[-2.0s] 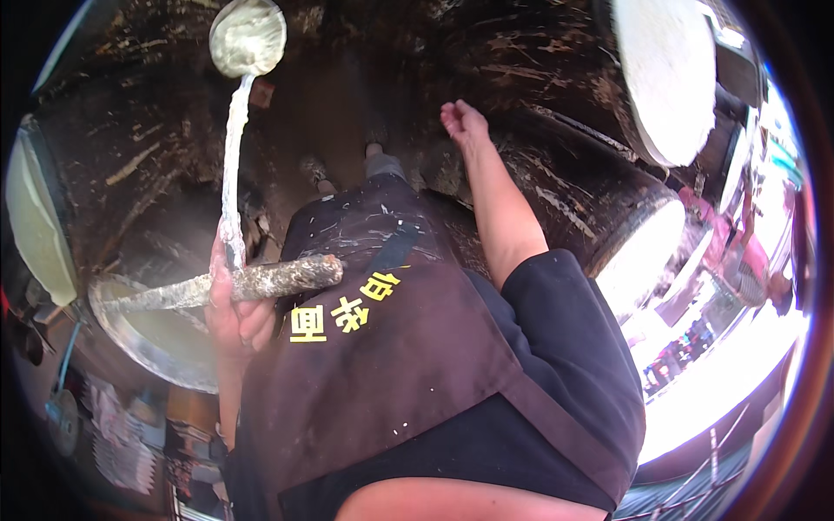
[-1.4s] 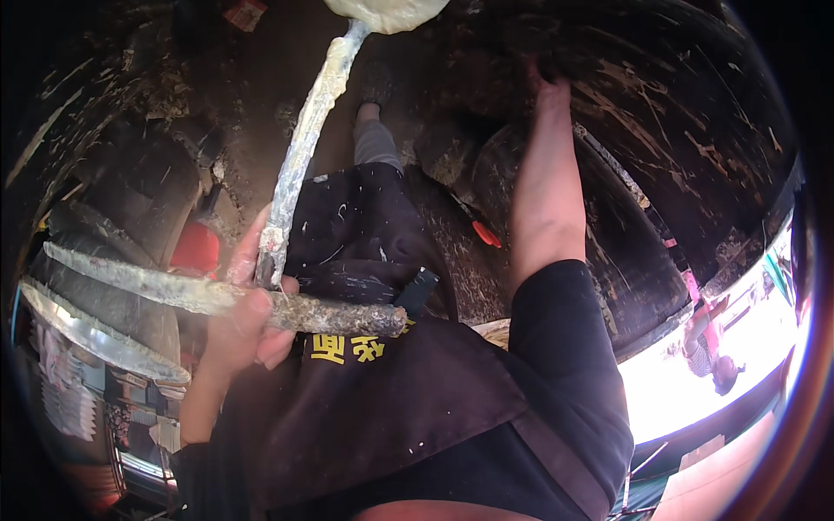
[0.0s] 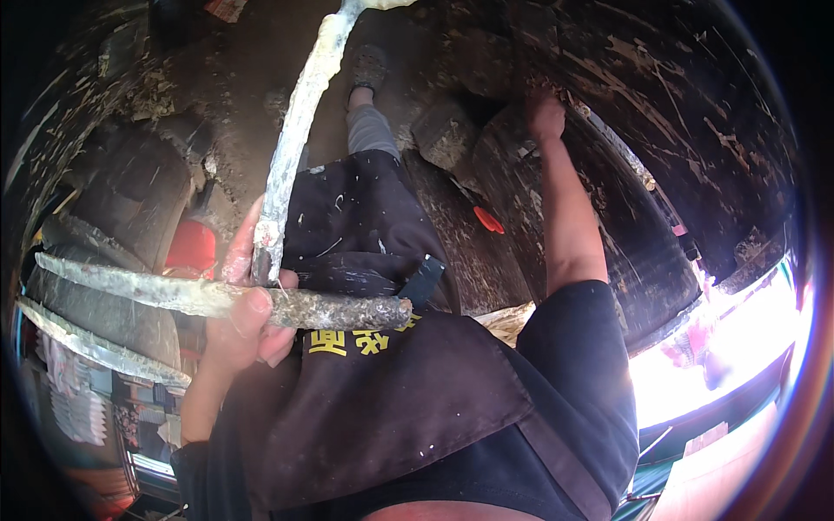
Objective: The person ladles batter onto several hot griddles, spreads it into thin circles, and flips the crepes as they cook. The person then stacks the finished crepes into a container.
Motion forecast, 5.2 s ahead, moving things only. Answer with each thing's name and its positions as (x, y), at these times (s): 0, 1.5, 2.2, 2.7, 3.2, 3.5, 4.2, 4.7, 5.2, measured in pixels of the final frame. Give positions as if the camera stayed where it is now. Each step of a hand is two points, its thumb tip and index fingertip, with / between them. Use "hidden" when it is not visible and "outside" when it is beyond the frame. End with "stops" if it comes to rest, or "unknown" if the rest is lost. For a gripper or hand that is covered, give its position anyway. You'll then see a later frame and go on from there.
batter-coated metal ladle: (313, 85) (373, 78) hidden (84, 444) (99, 426) (98, 432) (88, 406) (77, 388) hidden
long wooden batter spreader: (219, 300) (185, 373) (152, 494) (150, 449) (163, 437) (166, 458) (158, 442) (111, 405) hidden
large thin round crepe: hidden hidden hidden hidden hidden hidden hidden (211, 469) (493, 432)
left hand: (263, 293)/(269, 220) (270, 399)/(258, 289) (144, 498)/(114, 478) (139, 441)/(144, 438) (154, 436)/(149, 416) (173, 467)/(144, 430) (141, 433)/(153, 433) (99, 401)/(112, 406) (90, 392)/(95, 386)
right hand: (527, 99)/(531, 94) (449, 179)/(445, 161) unknown

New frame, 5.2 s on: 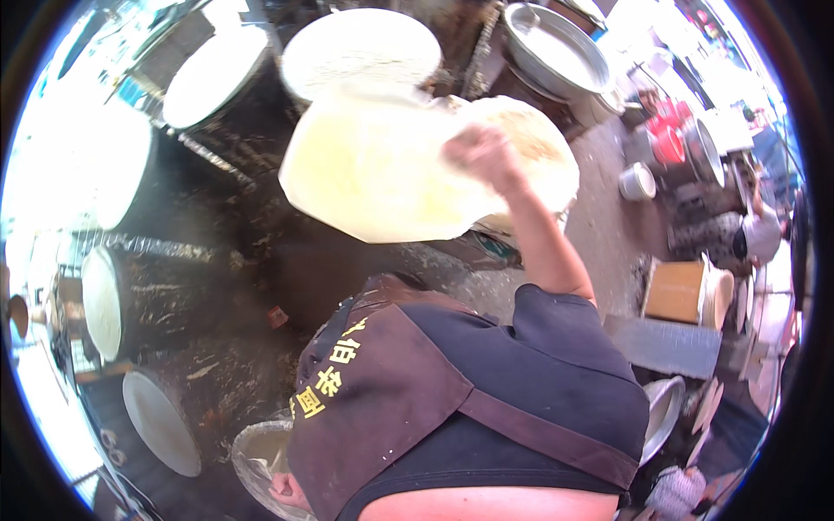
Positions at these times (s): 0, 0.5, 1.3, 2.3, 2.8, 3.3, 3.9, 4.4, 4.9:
batter-coated metal ladle: hidden hidden (296, 464) (322, 445) (303, 458) (306, 470) outside (246, 511) (139, 442)
long wooden batter spreader: hidden hidden (319, 466) (276, 433) (274, 407) (296, 413) (240, 458) (228, 465) (132, 398)
large thin round crepe: (388, 167) (510, 166) (508, 156) hidden hidden hidden hidden hidden hidden
left hand: (263, 481)/(268, 477) (271, 456)/(276, 452) (323, 477)/(320, 466) (369, 451)/(353, 455) (362, 461)/(341, 465) (338, 475)/(327, 469) outside (287, 506)/(277, 502) (166, 446)/(162, 438)
right hand: (451, 148)/(450, 153) (564, 189)/(564, 186) (312, 233)/(298, 221) (306, 404)/(291, 406) (319, 376)/(301, 376) (311, 360)/(295, 376) (248, 423)/(237, 437) (238, 407)/(224, 423) (154, 351)/(139, 363)

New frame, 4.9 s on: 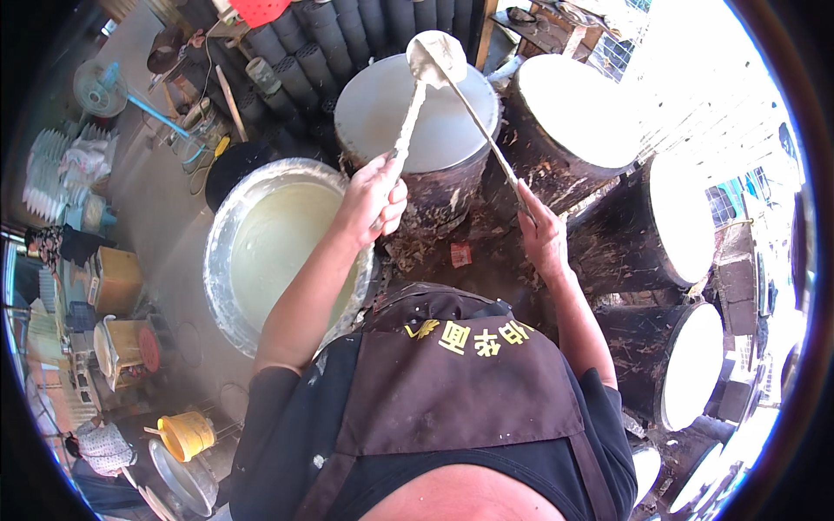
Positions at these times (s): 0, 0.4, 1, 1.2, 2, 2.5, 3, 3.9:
batter-coated metal ladle: (416, 104) (445, 76) (369, 52) (279, 106) (190, 224) (201, 242) (227, 234) (228, 243)
long wooden batter spreader: (478, 124) (496, 124) (473, 110) (482, 109) (447, 82) (453, 72) (430, 72) (391, 99)
left hand: (396, 163)/(408, 155) (417, 127)/(415, 104) (359, 134)/(355, 116) (278, 209)/(282, 187) (213, 300)/(220, 276) (231, 311)/(235, 288) (261, 306)/(266, 283) (285, 317)/(278, 297)
right hand: (522, 215)/(520, 182) (520, 197)/(520, 166) (483, 175)/(485, 151) (494, 160)/(495, 138) (465, 125)/(459, 108) (463, 111)/(457, 101) (462, 110)/(450, 97) (458, 113)/(434, 102)

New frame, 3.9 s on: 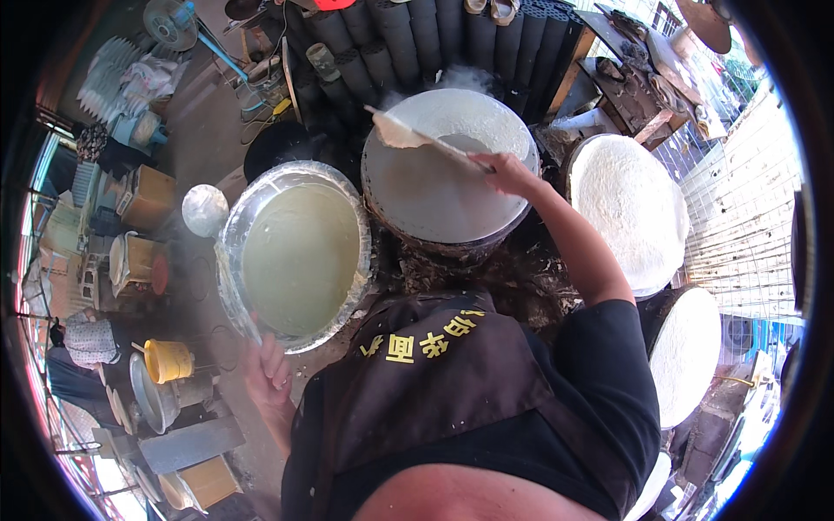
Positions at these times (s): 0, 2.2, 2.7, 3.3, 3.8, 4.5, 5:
batter-coated metal ladle: (224, 260) (235, 247) (254, 254) (285, 257) (273, 254) (285, 231) (308, 219)
long wooden batter spreader: (430, 139) (382, 207) (468, 232) (488, 217) (497, 203) (492, 154) (503, 172)
left hand: (254, 339)/(256, 315) (237, 334)/(253, 311) (245, 330)/(263, 310) (271, 333)/(289, 312) (263, 331)/(280, 310) (264, 332)/(286, 306) (275, 344)/(297, 316)
right hand: (496, 175)/(475, 155) (400, 270)/(404, 246) (477, 306)/(482, 280) (510, 286)/(510, 262) (525, 265)/(523, 242) (506, 202)/(505, 183) (512, 215)/(512, 190)

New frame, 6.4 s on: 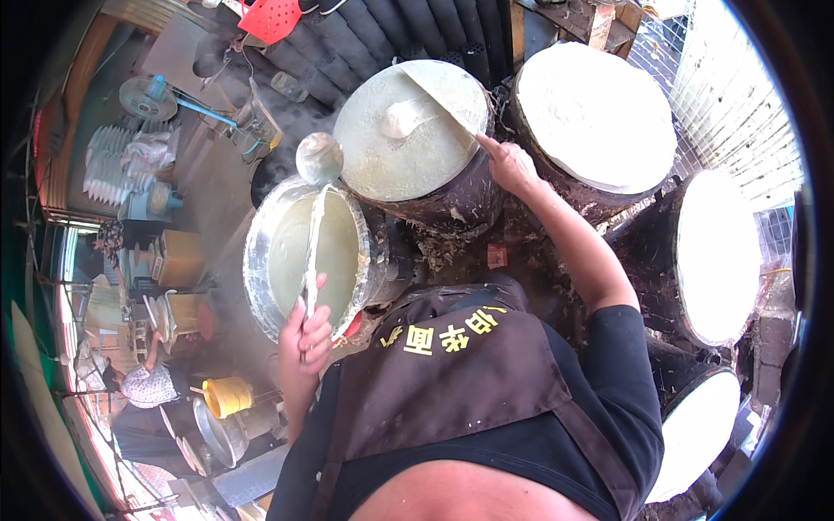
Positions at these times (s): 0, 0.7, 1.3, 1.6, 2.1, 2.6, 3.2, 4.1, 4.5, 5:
batter-coated metal ladle: (318, 211) (370, 168) (318, 233) (332, 230) (420, 217) (452, 177) (433, 161) (495, 284) (505, 442) (464, 492)
long wooden batter spreader: (446, 107) (405, 170) (400, 171) (400, 171) (301, 253) (362, 244) (350, 237) (352, 242) (330, 348) (332, 431)
large thin round crepe: (596, 117) (596, 117) (596, 117) (596, 117) (596, 117) (596, 117) (604, 135) (466, 447) outside outside
left hand: (297, 301)/(321, 281) (419, 201)/(414, 209) (286, 293)/(294, 293) (290, 291)/(300, 287) (349, 246)/(369, 255) (380, 230)/(404, 224) (364, 221)/(387, 212) (373, 242)/(402, 261) (350, 350)/(389, 382) (350, 428)/(369, 455)
right hand: (496, 156)/(473, 139) (436, 242)/(435, 214) (447, 231)/(436, 202) (435, 238)/(431, 209) (360, 297)/(362, 288) (635, 190)/(629, 159) (654, 184)/(650, 190) (452, 473)/(457, 472) outside outside

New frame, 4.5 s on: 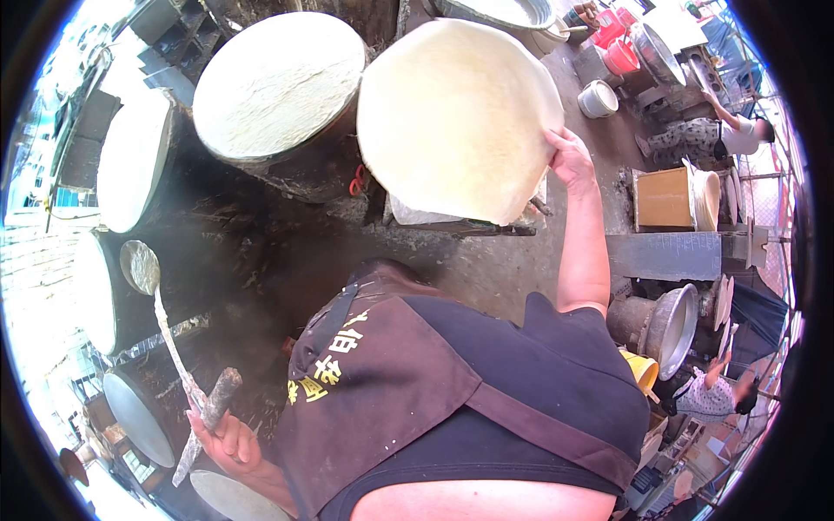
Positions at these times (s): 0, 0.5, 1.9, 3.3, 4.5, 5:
batter-coated metal ladle: (162, 317) (201, 284) (380, 417) (361, 500) (203, 419) (181, 356)
long wooden batter spreader: (205, 427) (240, 396) (297, 390) (346, 413) (222, 352) (191, 303)
large thin round crepe: (459, 121) (489, 138) hidden hidden hidden (294, 172)
left hand: (191, 418)/(195, 389) (224, 389)/(239, 359) (418, 398)/(406, 412) (397, 481)/(383, 488) (243, 426)/(230, 423) (212, 380)/(206, 370)
right hand: (545, 129)/(540, 123) (552, 157)/(553, 154) (329, 352)/(314, 357) (337, 352)/(333, 371) (250, 311)/(250, 317) (234, 275)/(234, 281)

